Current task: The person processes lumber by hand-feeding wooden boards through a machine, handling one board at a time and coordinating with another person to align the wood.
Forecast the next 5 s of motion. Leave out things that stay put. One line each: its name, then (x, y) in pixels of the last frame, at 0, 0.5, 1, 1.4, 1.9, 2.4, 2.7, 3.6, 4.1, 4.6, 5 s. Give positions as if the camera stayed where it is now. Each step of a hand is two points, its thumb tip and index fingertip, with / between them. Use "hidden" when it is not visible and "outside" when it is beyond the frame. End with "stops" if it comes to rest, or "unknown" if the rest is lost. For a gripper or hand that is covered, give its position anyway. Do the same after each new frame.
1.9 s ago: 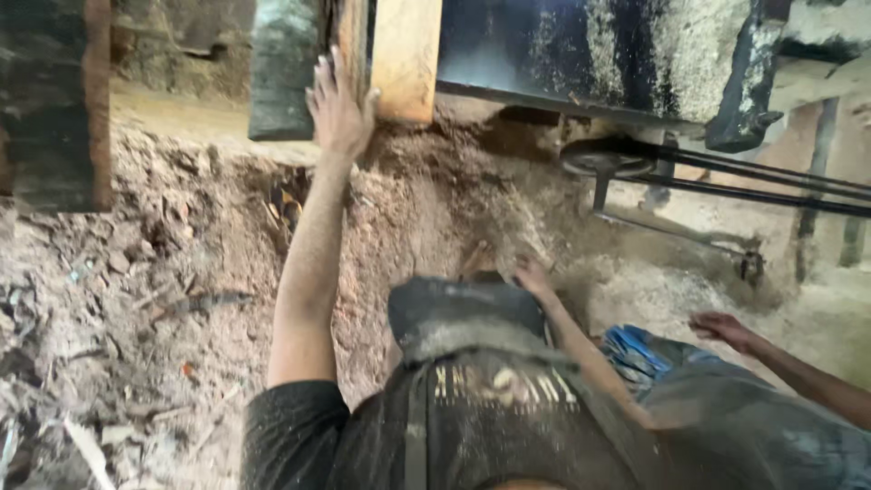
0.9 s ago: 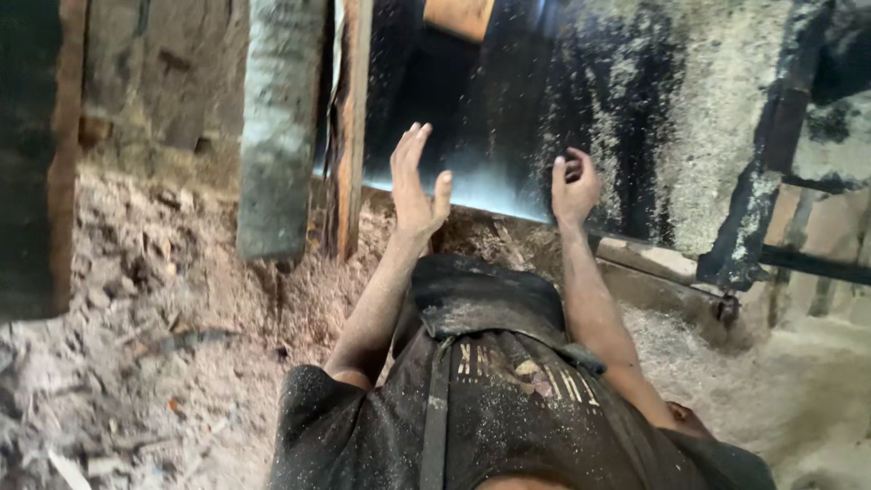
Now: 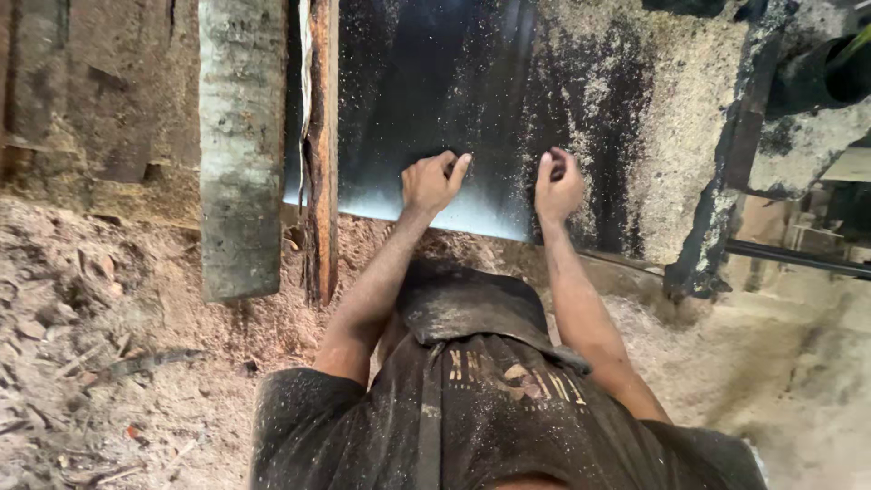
pale sawn plank: hidden hidden (539, 83) (526, 125) (498, 239) (487, 328) (480, 378) outside outside (568, 462) (568, 462)
left hand: (466, 158)/(454, 168) (468, 158)/(455, 168) (474, 124)/(475, 129) (535, 193)/(503, 147) (506, 327)/(489, 289) (491, 419)/(484, 388) (478, 474)/(478, 445) outside outside outside/(367, 477) (394, 434)/(389, 408)
right hand: (548, 155)/(555, 150) (602, 16)/(585, 13) (519, 112)/(527, 96) (489, 245)/(505, 216) (466, 389)/(470, 353) (452, 478)/(454, 445) outside/(448, 489) outside outside outside (462, 488)/(454, 474)

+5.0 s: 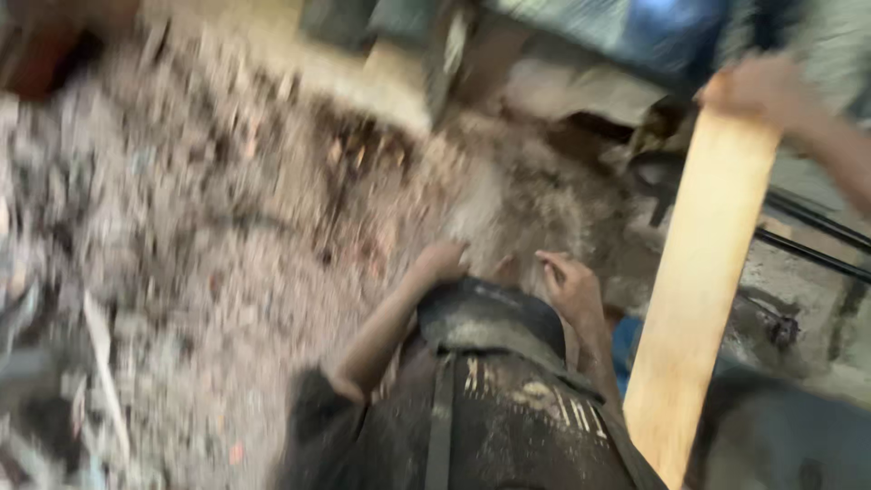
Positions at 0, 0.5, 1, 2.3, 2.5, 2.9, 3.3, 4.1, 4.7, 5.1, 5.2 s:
thin slab with whitish bark: (472, 29) (472, 29) (472, 29) (472, 29) (472, 29) outside outside outside (598, 32) (585, 80) (586, 98)
left hand: (468, 260)/(468, 239) (520, 89)/(522, 71) outside (606, 23)/(605, 2) outside outside outside outside outside (640, 63)/(612, 45) (632, 88)/(603, 60)
right hand: (546, 265)/(540, 253) (617, 143)/(611, 129) (667, 73)/(665, 60) (659, 53)/(685, 34) (669, 8)/outside outside outside outside (605, 60)/(639, 23) (590, 114)/(609, 89) (581, 142)/(595, 118)

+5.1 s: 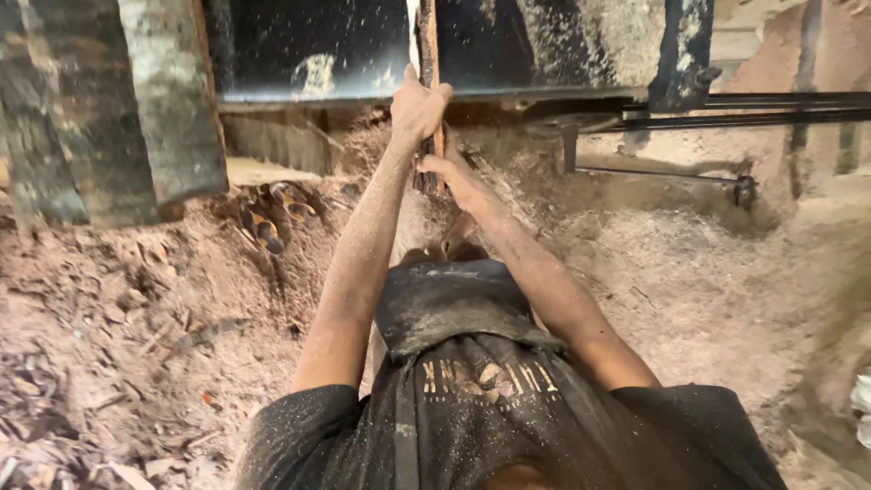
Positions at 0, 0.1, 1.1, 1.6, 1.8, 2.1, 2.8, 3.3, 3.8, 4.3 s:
thin slab with whitish bark: (427, 84) (430, 113) (440, 356) outside outside outside outside (697, 213) stops
rough brown-edged board: hidden hidden hidden hidden (474, 484) outside outside (641, 380) hidden hidden
left hand: (445, 88)/(416, 71) (449, 119)/(414, 92) (460, 373)/(422, 321) outside/(429, 445) outside/(441, 482) outside outside (366, 449)/(358, 429) (387, 373)/(386, 351) (392, 267)/(392, 249)
right hand: (421, 165)/(435, 117) (429, 191)/(437, 150) (444, 406)/(439, 383) outside outside outside outside outside (485, 354)/(486, 336) (502, 231)/(499, 216)

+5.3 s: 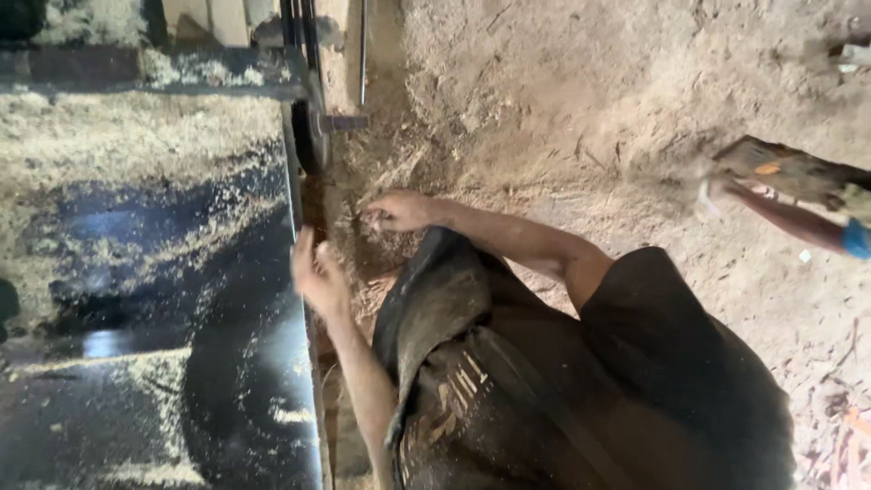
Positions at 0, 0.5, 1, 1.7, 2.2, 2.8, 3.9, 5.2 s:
long slab with grey bark: hidden hidden outside outside (417, 22) (438, 102) (475, 275) (519, 439)
left hand: (321, 246)/(307, 230) (354, 158)/(347, 144) (401, 81)/(393, 67) outside (430, 3)/outside (450, 94)/(403, 68) (493, 266)/(449, 237) (528, 425)/(487, 372)
right hand: (375, 226)/(365, 217) (498, 117)/(495, 106) (452, 78)/(456, 57) outside (411, 71)/(419, 14) (436, 159)/(439, 104) (494, 279)/(471, 265) (530, 425)/(505, 406)

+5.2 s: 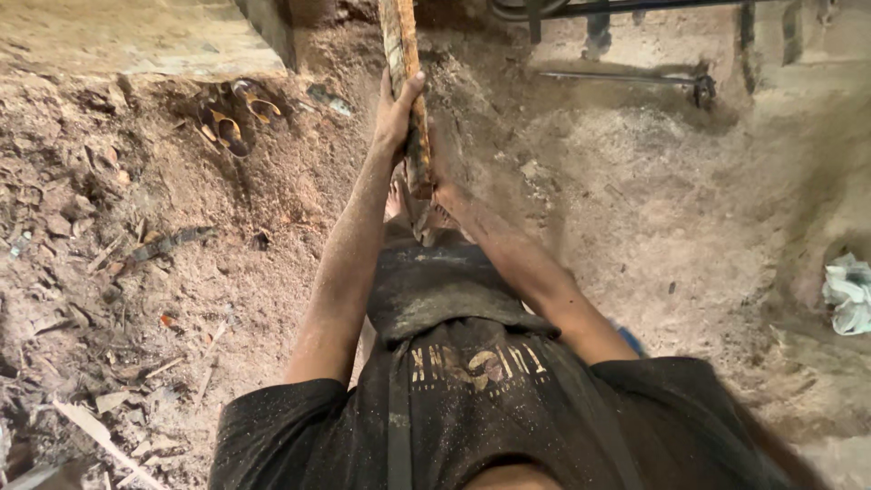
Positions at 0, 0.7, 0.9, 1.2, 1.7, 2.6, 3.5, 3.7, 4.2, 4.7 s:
long slab with grey bark: (411, 112) (408, 113) (411, 128) (413, 147) (420, 180) (429, 256) (439, 310) (436, 327) (450, 369) (381, 241)
smooth orange-tan plank: hidden hidden hidden hidden hidden hidden hidden hidden (549, 319) (625, 304)
left hand: (421, 80)/(387, 68) (420, 90)/(386, 77) (421, 103)/(393, 85) (424, 125)/(392, 103) (427, 187)/(395, 161) (444, 271)/(411, 233) (453, 353)/(415, 305) (454, 397)/(416, 345) (455, 434)/(466, 400) (377, 269)/(383, 246)
right hand: (426, 125)/(402, 121) (424, 130)/(403, 124) (427, 139)/(403, 135) (436, 167)/(407, 169) (442, 204)/(415, 199) (454, 281)/(425, 289) (456, 346)/(433, 328) (453, 377)/(429, 363) (536, 427)/(519, 408) (541, 378)/(529, 366)

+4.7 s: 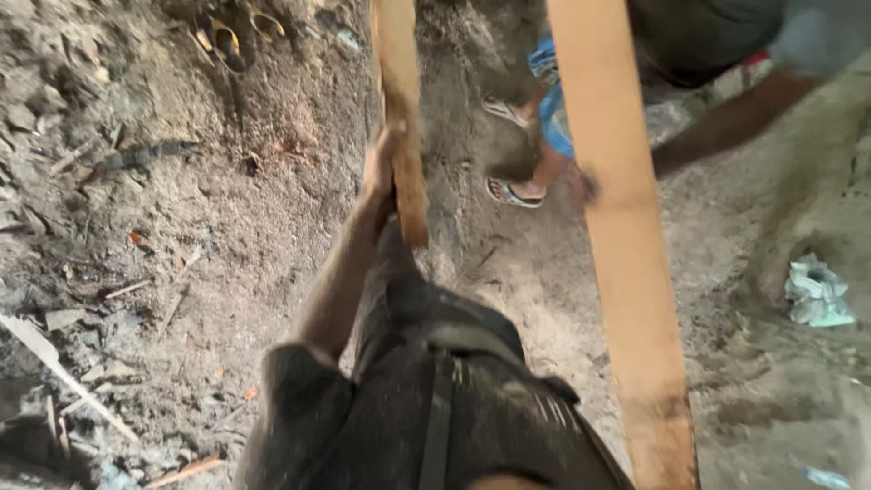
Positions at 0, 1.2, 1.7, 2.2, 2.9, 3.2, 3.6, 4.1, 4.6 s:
long slab with grey bark: (401, 120) hidden hidden hidden hidden outside outside stops
smooth orange-tan plank: (623, 238) outside hidden hidden hidden hidden hidden hidden hidden
left hand: (402, 129)/(406, 118) outside outside outside outside outside outside outside outside
right hand: (541, 290)/(527, 284) outside outside outside outside outside outside outside outside

